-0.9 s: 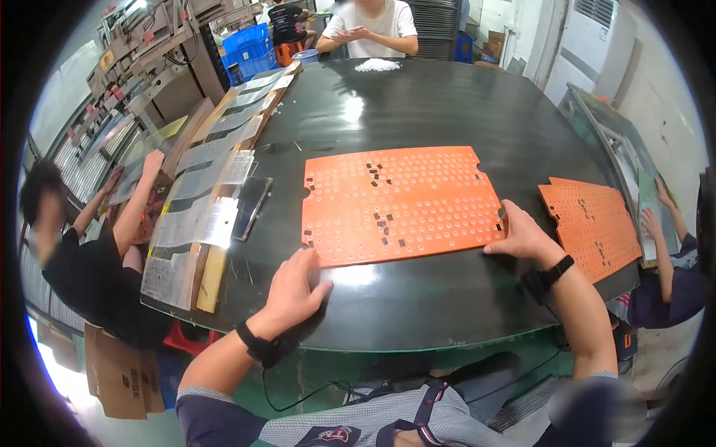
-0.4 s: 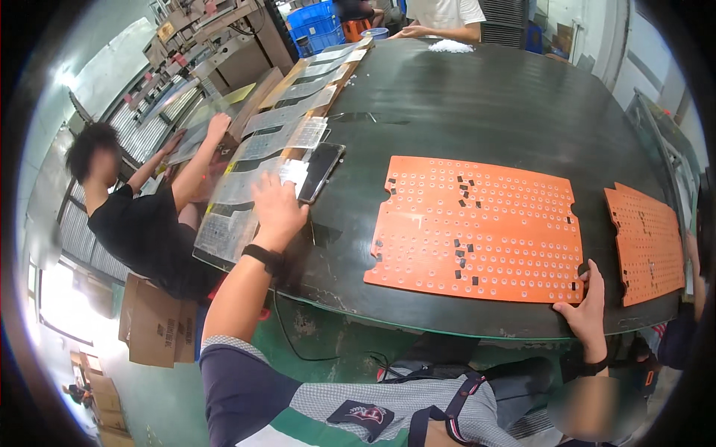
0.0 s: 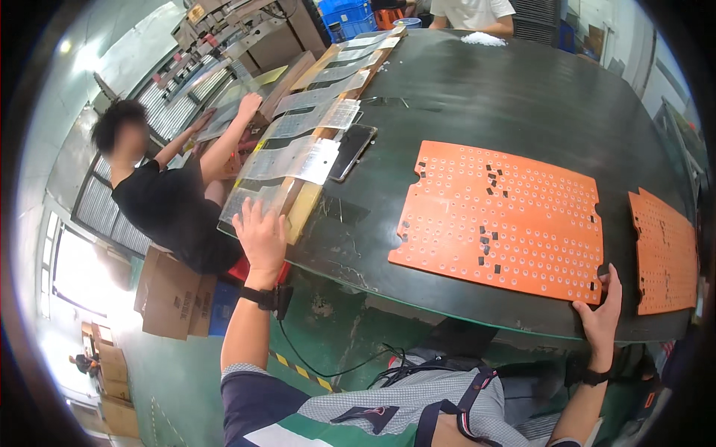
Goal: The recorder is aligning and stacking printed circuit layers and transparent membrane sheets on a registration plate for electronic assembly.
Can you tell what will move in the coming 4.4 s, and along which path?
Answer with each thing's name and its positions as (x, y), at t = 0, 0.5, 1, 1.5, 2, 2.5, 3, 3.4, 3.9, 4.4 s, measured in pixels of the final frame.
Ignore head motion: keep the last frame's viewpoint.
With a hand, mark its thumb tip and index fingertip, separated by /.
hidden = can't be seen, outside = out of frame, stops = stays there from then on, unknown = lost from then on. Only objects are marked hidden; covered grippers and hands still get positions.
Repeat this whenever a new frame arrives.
transparent printed circuit membrane sheet: (253, 208) (251, 175) (462, 147) (511, 249) (504, 251) (502, 252) (502, 249) (500, 251) (483, 247) (497, 252)
left hand: (281, 215)/(274, 206) (211, 162)/(216, 157) unknown
right hand: (579, 302)/(611, 263) (546, 311)/(572, 280) (602, 264)/(585, 244) (631, 246)/(623, 249) (611, 247)/(606, 252) (596, 274)/(606, 259) (554, 299)/(577, 261) (557, 295)/(578, 266) (543, 275)/(573, 242) (591, 275)/(613, 249)

